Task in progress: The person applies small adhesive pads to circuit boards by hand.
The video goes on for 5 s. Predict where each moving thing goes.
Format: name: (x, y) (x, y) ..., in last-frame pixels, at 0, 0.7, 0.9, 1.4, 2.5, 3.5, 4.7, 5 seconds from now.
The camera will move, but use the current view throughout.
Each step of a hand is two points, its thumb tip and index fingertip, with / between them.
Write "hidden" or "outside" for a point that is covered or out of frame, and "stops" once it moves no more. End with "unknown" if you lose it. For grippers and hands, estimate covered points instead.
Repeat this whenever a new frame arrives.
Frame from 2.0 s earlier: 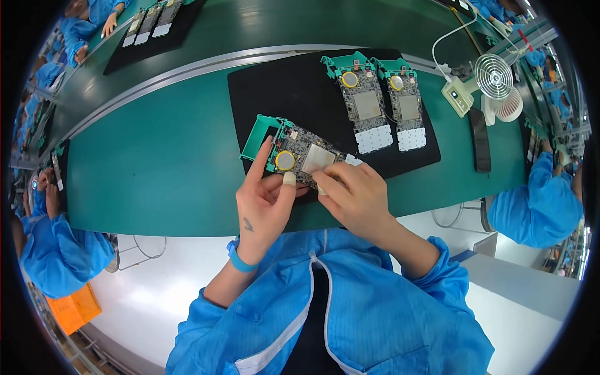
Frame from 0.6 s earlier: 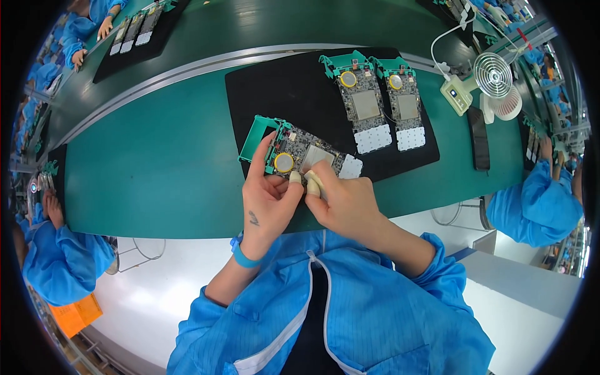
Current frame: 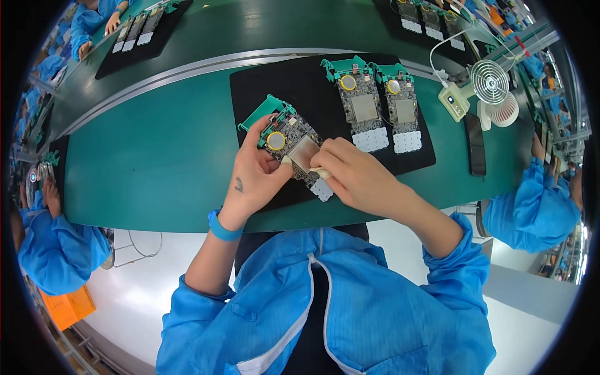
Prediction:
circuit board with green plastic end: (292, 148) (318, 120) (326, 112) (351, 104) (350, 96) stops
circuit board with green plastic end: (361, 104) (361, 104) (361, 104) (381, 106) (392, 97) stops
circuit board with green plastic end: (402, 107) (401, 108) (406, 107) (392, 87) (292, 132) (290, 132) (296, 144) (300, 143)
small cream plastic stick tool: (318, 170) (417, 105) (427, 99) (411, 78) (331, 157) (322, 159) (306, 121) (300, 118)
left hand: (289, 160)/(273, 116) (295, 125)/(300, 85) (302, 113)/(312, 77) (328, 102)/(337, 71) (299, 165)/(292, 164) (291, 158)/(282, 157) (276, 145)/(275, 111) (276, 140)/(277, 113)
right hand: (327, 177)/(318, 167) (412, 107)/(416, 102) (415, 102)/(414, 96) (399, 81)/(402, 73) (323, 166)/(326, 148) (316, 170)/(322, 157) (298, 132)/(294, 119) (300, 129)/(291, 119)

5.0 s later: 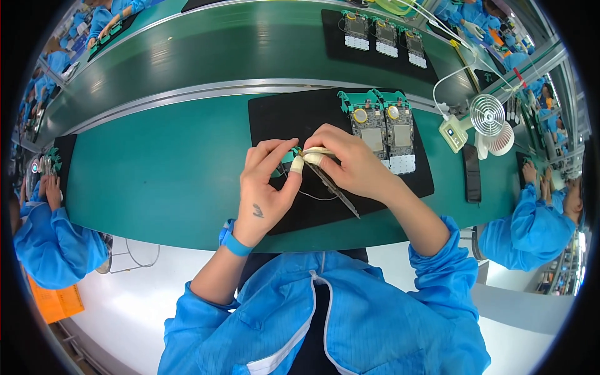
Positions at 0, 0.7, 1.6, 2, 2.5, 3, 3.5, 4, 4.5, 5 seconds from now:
circuit board with green plastic end: (321, 175) (320, 173) (313, 166) (327, 170) (302, 182) (303, 184) (310, 180) (315, 179) stops
small cream plastic stick tool: (318, 151) (320, 144) (315, 186) (333, 141) (311, 197) (303, 213) (325, 197) (313, 200) (307, 207) (309, 200)
left hand: (294, 171)/(296, 144) (296, 161)/(299, 141) (288, 160)/(297, 137) (300, 162)/(305, 135) (280, 209)/(275, 176) (281, 206)/(275, 175) (292, 203)/(282, 172) stops
right hand: (317, 161)/(310, 151) (314, 152)/(310, 144) (318, 188)/(312, 178) (324, 156)/(323, 143) (308, 204)/(303, 190) (305, 219)/(299, 205) (316, 211)/(319, 192) (302, 211)/(312, 196) (299, 216)/(309, 203) (301, 211)/(310, 199)

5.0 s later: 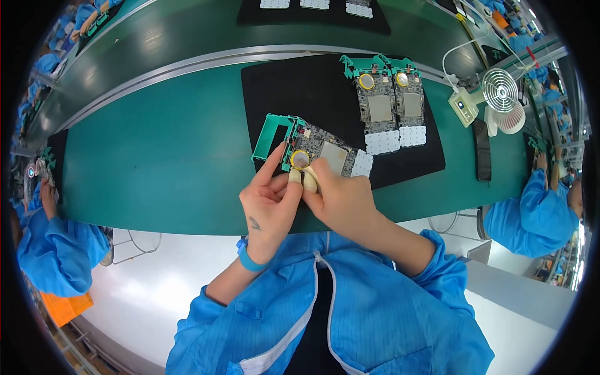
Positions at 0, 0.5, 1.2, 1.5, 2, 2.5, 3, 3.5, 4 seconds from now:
circuit board with green plastic end: (319, 152) (317, 150) (315, 151) (315, 151) (315, 151) (302, 146) (302, 144) (323, 118) (323, 118)
small cream plastic stick tool: (311, 175) (318, 180) (325, 174) (320, 174) (326, 173) (331, 161) hidden hidden hidden
left hand: (296, 181)/(281, 144) (296, 174)/(282, 140) (306, 173)/(282, 131) (307, 175)/(283, 130) (307, 174)/(282, 129) (298, 161)/(278, 119) (293, 162)/(275, 117) (274, 77)/(271, 55) (233, 6)/(239, 14)
right hand: (303, 187)/(312, 173) (322, 188)/(318, 169) (314, 188)/(324, 170) (314, 190)/(322, 172) (318, 188)/(326, 170) (338, 174)/(329, 160) (319, 195)/(315, 186) (405, 169)/(412, 161) (392, 189)/(411, 173)

